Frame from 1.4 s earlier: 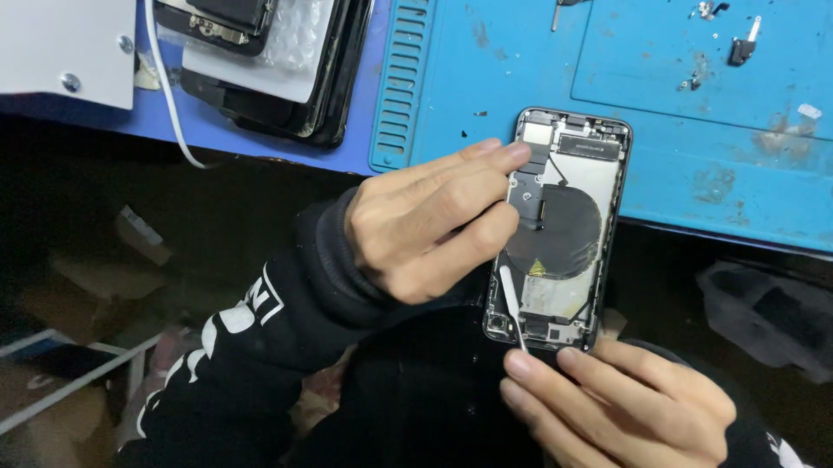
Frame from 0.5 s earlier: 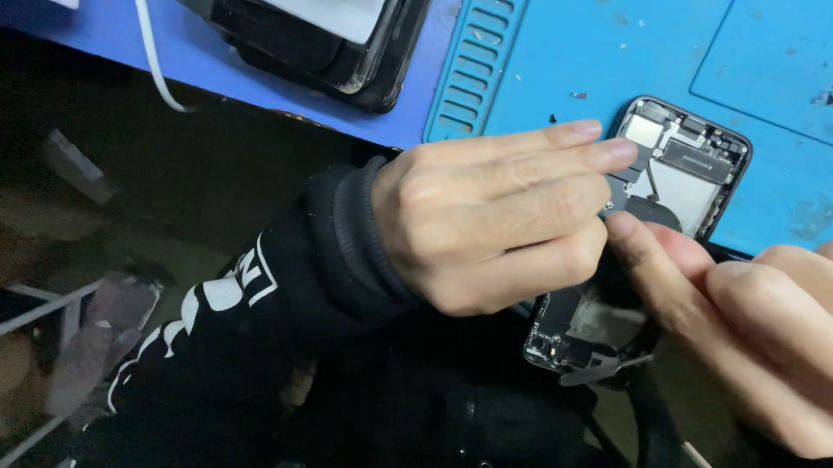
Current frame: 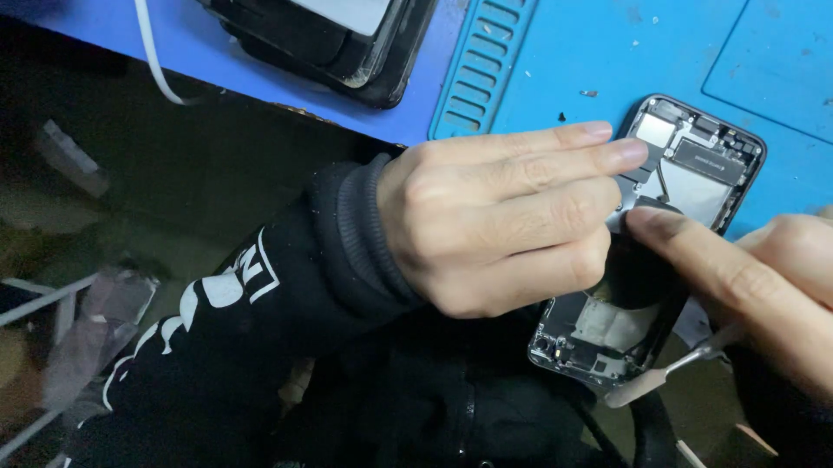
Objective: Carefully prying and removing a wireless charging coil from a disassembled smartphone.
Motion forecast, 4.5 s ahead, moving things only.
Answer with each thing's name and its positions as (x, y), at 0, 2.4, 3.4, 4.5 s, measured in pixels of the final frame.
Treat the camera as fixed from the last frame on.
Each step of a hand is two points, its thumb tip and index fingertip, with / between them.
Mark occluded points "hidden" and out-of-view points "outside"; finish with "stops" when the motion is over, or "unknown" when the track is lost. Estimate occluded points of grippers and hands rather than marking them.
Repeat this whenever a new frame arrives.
opened smartphone housing with charging coil: (647, 244) (694, 269) (708, 280) (738, 307)
flat metal pry tool: (713, 346) (721, 400) (670, 411) (648, 370)
left hand: (555, 204)/(554, 218) (637, 255)/(645, 199) (633, 260)/(647, 210) (648, 283)/(665, 238)
right hand: (643, 351)/(650, 209) (793, 444)/(742, 384) (646, 404)/(664, 384) (655, 408)/(666, 394)

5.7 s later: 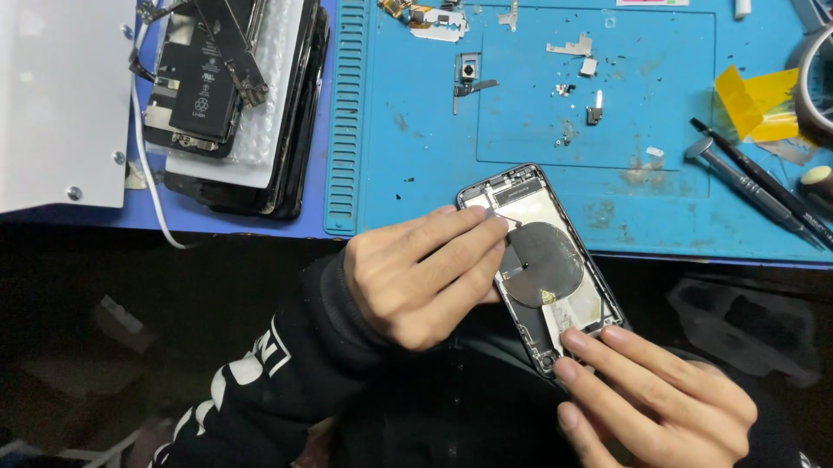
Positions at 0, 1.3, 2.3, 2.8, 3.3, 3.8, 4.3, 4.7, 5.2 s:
opened smartphone housing with charging coil: (543, 270) (519, 253) (514, 250) (513, 250) (511, 255) stops
flat metal pry tool: (568, 367) (579, 351) (534, 386) (533, 386) (553, 377) (549, 364) stops
left hand: (496, 272)/(492, 239) (470, 241)/(475, 231) (456, 251)/(470, 237) (455, 255)/(471, 239) (455, 251)/(469, 239) (452, 254)/(469, 243) (451, 255)/(467, 242) (477, 266)/(469, 229) (470, 265)/(470, 232)
right hand: (575, 387)/(573, 357) (581, 371)/(584, 357) (525, 366)/(508, 349) (528, 374)/(501, 348) (533, 363)/(547, 344) (542, 364)/(544, 356) (535, 361)/(538, 352) (533, 370)/(527, 353) (545, 374)/(531, 353)

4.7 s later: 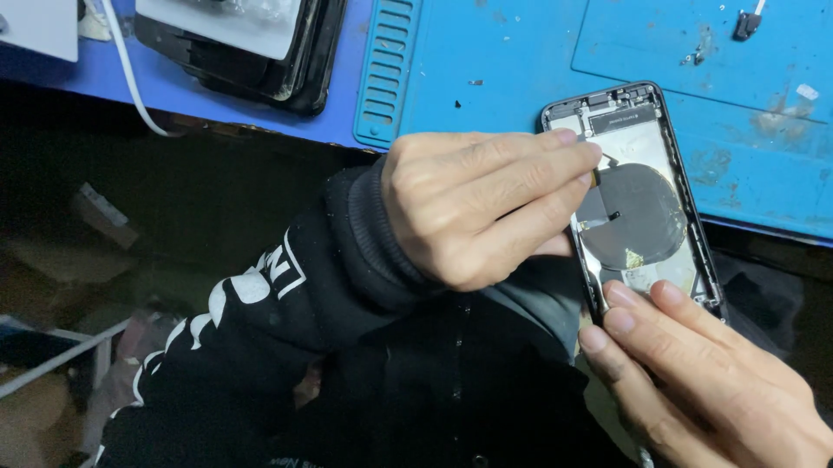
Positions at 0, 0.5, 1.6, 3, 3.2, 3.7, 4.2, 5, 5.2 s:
opened smartphone housing with charging coil: (633, 214) (629, 213) (628, 213) (627, 215) (629, 214) (632, 209) (633, 207) (656, 222) (651, 224)
flat metal pry tool: (617, 346) (618, 345) (613, 340) (602, 340) (611, 338) (595, 342) (590, 340) (734, 371) (721, 361)
left hand: (570, 219)/(578, 166) (562, 216)/(579, 171) (562, 209)/(576, 173) (564, 216)/(576, 178) (563, 215)/(579, 180) (563, 210)/(577, 177) (567, 214)/(578, 177) (599, 242)/(597, 173) (589, 236)/(597, 172)
right hand: (598, 350)/(600, 332) (610, 357)/(602, 332) (602, 356)/(597, 325) (592, 336)/(592, 322) (609, 353)/(598, 319) (586, 327)/(586, 313) (580, 313)/(579, 306) (764, 440)/(769, 404) (742, 420)/(735, 382)

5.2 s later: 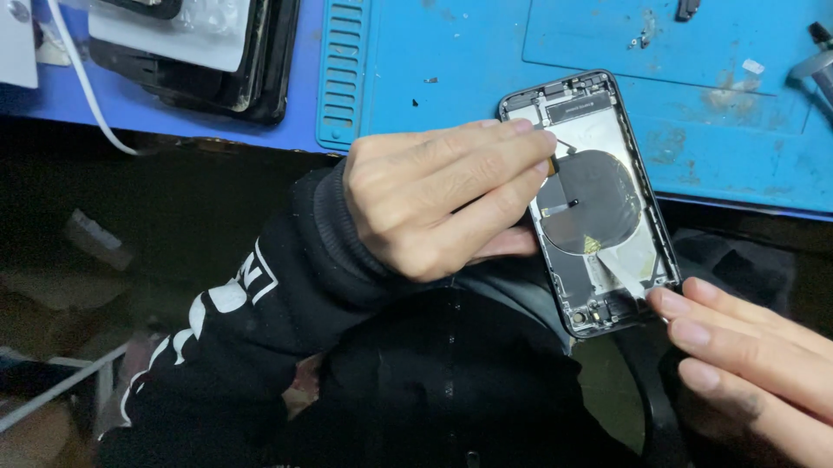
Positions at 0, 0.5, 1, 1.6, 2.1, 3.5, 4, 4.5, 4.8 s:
opened smartphone housing with charging coil: (590, 204) (586, 205) (575, 206) (560, 210) (559, 211) (563, 210) (564, 210) (566, 213) (595, 205)
flat metal pry tool: (682, 335) (632, 347) (605, 331) (610, 348) (590, 361) (588, 355) (588, 357) (687, 334) (722, 326)
left hand: (534, 220)/(533, 156) (521, 216)/(533, 162) (512, 224)/(525, 167) (511, 237)/(517, 171) (513, 238)/(517, 176) (503, 232)/(515, 175) (498, 238)/(514, 182) (496, 240)/(517, 184) (532, 225)/(545, 173)
right hand: (705, 392)/(694, 355) (636, 375)/(610, 355) (607, 350)/(577, 327) (628, 354)/(559, 280) (589, 295)/(565, 259) (612, 297)/(570, 247) (619, 294)/(571, 243) (624, 333)/(580, 261) (708, 341)/(709, 316)

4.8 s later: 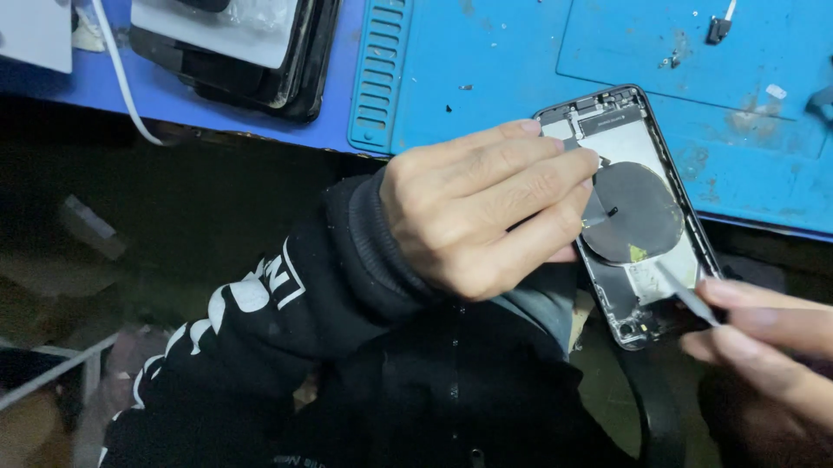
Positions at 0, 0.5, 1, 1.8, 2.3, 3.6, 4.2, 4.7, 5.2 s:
opened smartphone housing with charging coil: (627, 217) (680, 197) (647, 139) (658, 147) (653, 152) (648, 153) (645, 153) (647, 151) (634, 159)
flat metal pry tool: (735, 338) (753, 382) (783, 291) (778, 269) (755, 265) (718, 305) (694, 327) (636, 331) (627, 339)
left hand: (561, 235)/(579, 184) (567, 215)/(603, 185) (609, 206)/(623, 212) (629, 198)/(657, 152) (598, 205)/(604, 166) (563, 213)/(563, 196) (557, 205)/(552, 193) (554, 188)/(556, 193) (547, 185)/(540, 197)
right hand: (720, 353)/(722, 328) (699, 329)/(707, 331) (725, 271)/(753, 280) (738, 245)/(784, 258) (699, 247)/(739, 255) (647, 276)/(682, 256) (638, 278)/(661, 264) (613, 300)/(625, 261) (609, 281)/(620, 264)

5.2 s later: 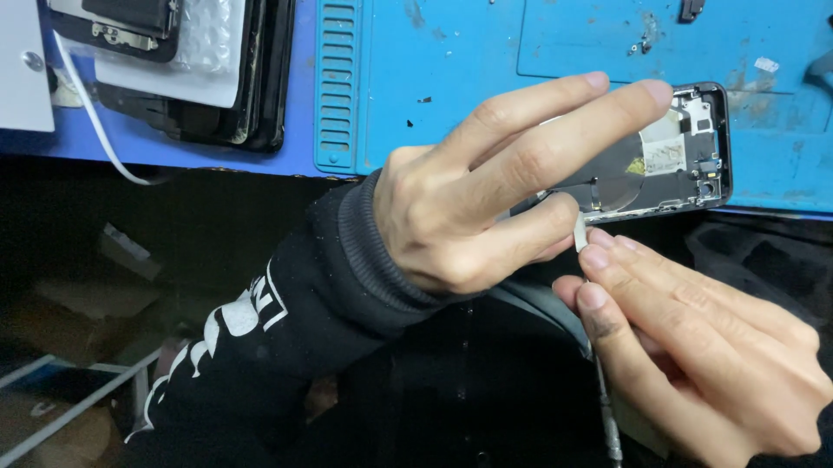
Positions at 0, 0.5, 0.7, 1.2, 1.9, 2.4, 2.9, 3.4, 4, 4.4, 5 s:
opened smartphone housing with charging coil: (599, 157) (594, 162) (591, 162) (592, 157) (588, 155) (583, 161) (589, 164) (591, 162) (582, 176) (592, 177) (630, 263)
flat metal pry tool: (599, 358) (736, 306) (726, 302) (691, 335) (626, 341) (631, 345) (641, 345) (631, 344) (824, 206) outside outside
left hand: (509, 191)/(500, 206) (516, 191)/(509, 203) (511, 184)/(511, 197) (504, 184)/(509, 195) (503, 180)/(499, 198) (506, 179)/(571, 155) (496, 182)/(545, 172) (498, 171)/(555, 166) (507, 193)/(521, 203) (490, 212)/(528, 219) (499, 195)/(529, 212)
right hand: (581, 292)/(588, 275) (692, 276)/(723, 263) (667, 262)/(697, 256) (663, 308)/(639, 248) (612, 285)/(595, 268) (605, 285)/(598, 275) (618, 303)/(596, 278) (604, 292)/(594, 272) outside/(803, 209) outside/(821, 202) (733, 291)/(716, 230)

